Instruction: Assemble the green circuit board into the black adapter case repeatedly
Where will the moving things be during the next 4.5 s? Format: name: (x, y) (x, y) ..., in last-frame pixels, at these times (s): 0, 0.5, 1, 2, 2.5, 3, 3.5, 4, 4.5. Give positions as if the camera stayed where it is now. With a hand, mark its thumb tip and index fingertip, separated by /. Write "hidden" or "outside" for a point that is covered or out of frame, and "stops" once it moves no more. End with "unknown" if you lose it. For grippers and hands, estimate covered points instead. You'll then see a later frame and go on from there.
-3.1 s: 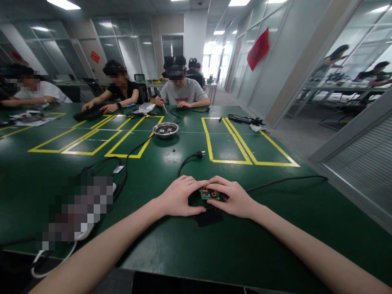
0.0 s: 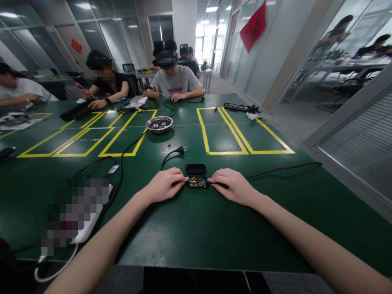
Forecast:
black adapter case bottom half: (197, 185) (199, 186) (199, 186) (199, 186) (199, 185) (201, 189) (201, 191) (200, 187) (206, 189)
black adapter case top cover: (196, 169) (196, 169) (198, 172) (200, 180) (199, 181) (200, 185) (200, 187) (199, 183) (206, 185)
left hand: (185, 182)/(186, 186) (182, 171)/(185, 168) (186, 172)/(186, 171) (185, 183)/(187, 183) (192, 186)/(191, 181) (202, 194)/(189, 187) (202, 196)/(191, 189) (202, 192)/(194, 185) (201, 191)/(203, 176)
right hand: (213, 184)/(208, 186) (209, 174)/(202, 168) (206, 173)/(208, 173) (212, 180)/(208, 177) (207, 186)/(203, 176) (206, 193)/(205, 183) (205, 193)/(204, 187) (204, 189)/(199, 182) (208, 180)/(206, 179)

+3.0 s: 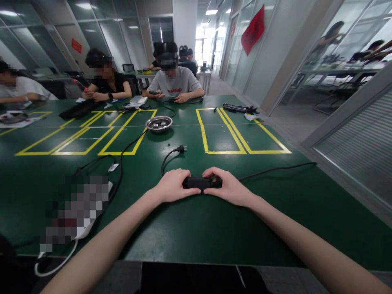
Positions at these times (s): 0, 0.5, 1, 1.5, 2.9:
black adapter case bottom half: (199, 187) (199, 188) (198, 185) (204, 187) (275, 138)
black adapter case top cover: (199, 182) (199, 184) (198, 180) (205, 182) (276, 135)
left hand: (200, 192)/(188, 185) (201, 194)/(190, 188) (200, 190)/(193, 183) (200, 190)/(202, 175) (199, 193)/(206, 185)
right hand: (204, 191)/(203, 181) (203, 191)/(202, 185) (202, 187)/(197, 180) (206, 178)/(204, 177) (268, 133)/(280, 138)

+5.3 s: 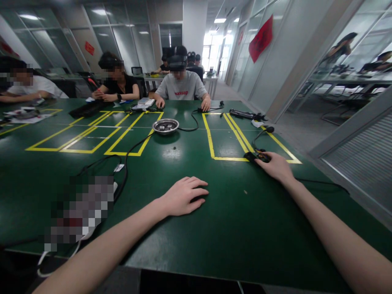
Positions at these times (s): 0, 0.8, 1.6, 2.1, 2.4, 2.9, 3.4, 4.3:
green circuit board with attached power cord: (262, 156) (204, 192) (201, 184) (201, 182) (200, 187) (199, 187) (200, 189) (202, 183)
black adapter case bottom half: (251, 157) (201, 196) (201, 196) (201, 196) (198, 200) (199, 193) (201, 193) (202, 185)
black adapter case top cover: (264, 154) (203, 185) (199, 173) stops
left hand: (204, 202)/(208, 196) (203, 209)/(208, 182) (199, 193)/(197, 182) (191, 186)/(190, 182) (187, 190)/(189, 187) (190, 192)/(189, 190) (191, 194)/(190, 189) (190, 184)/(189, 186)
right hand: (249, 161)/(251, 157) (209, 196)/(203, 189) (209, 185)/(214, 190) (211, 181)/(213, 186) (211, 189)/(212, 193) (210, 188)/(213, 191) (211, 190)/(213, 192) (212, 180)/(213, 184)

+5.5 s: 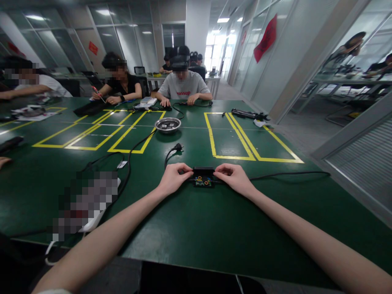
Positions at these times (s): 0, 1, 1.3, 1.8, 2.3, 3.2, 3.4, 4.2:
black adapter case bottom half: (203, 185) (205, 184) (204, 182) (204, 186) (205, 186) (201, 188) (215, 179) (268, 152)
black adapter case top cover: (203, 171) (205, 178) (204, 178) (204, 180) (204, 182) (201, 184) (215, 175) (267, 148)
left hand: (192, 173)/(192, 174) (195, 181)/(191, 182) (200, 184)/(195, 179) (200, 188)/(197, 183) (207, 194)/(196, 186) (207, 192)/(203, 185) (205, 189)/(208, 170) (202, 193)/(208, 187)
right hand: (212, 174)/(214, 176) (212, 181)/(213, 180) (208, 187)/(207, 181) (209, 189)/(210, 185) (207, 187)/(215, 190) (209, 196)/(201, 188) (215, 184)/(210, 174) (263, 154)/(268, 149)

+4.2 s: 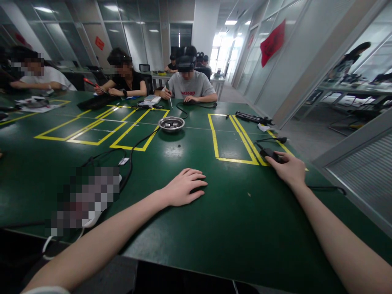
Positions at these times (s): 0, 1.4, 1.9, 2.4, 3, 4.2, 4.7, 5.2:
green circuit board with attached power cord: hidden hidden (277, 157) (252, 171) (209, 195) (204, 179) (202, 187) (201, 181)
black adapter case bottom half: (271, 157) hidden (268, 157) (248, 175) (209, 212) (202, 193) (202, 193) (201, 185)
black adapter case top cover: (271, 153) hidden (284, 155) (257, 166) (208, 186) (203, 170) stops
left hand: (203, 194)/(209, 188) (203, 194)/(208, 187) (202, 195)/(208, 187) (202, 194)/(207, 187) (207, 210)/(210, 187) (198, 183)/(200, 177) (190, 189)/(189, 188) (189, 182)/(191, 182)

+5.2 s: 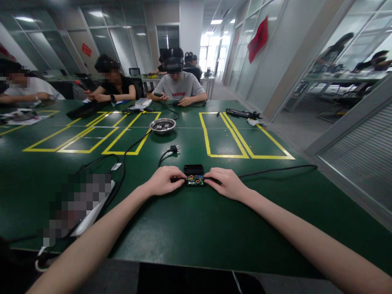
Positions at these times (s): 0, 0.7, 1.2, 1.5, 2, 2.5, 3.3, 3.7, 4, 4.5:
black adapter case top cover: (194, 169) (194, 169) (193, 168) (194, 171) (195, 171) (195, 178) (197, 182) (198, 183) (199, 185) (196, 183)
left hand: (183, 182)/(185, 182) (183, 181)/(185, 184) (183, 172)/(184, 172) (184, 173)/(186, 173) (182, 173)/(184, 173) (187, 177)/(183, 180) (197, 190)/(183, 187) (197, 192)/(189, 186) (202, 194)/(192, 188) (198, 191)/(193, 186)
right hand: (204, 181)/(203, 181) (207, 181)/(203, 183) (207, 174)/(201, 169) (205, 174)/(203, 174) (206, 173)/(206, 174) (204, 179)/(205, 178) (200, 192)/(205, 184) (201, 191)/(206, 187) (198, 193)/(198, 187) (202, 190)/(195, 185)

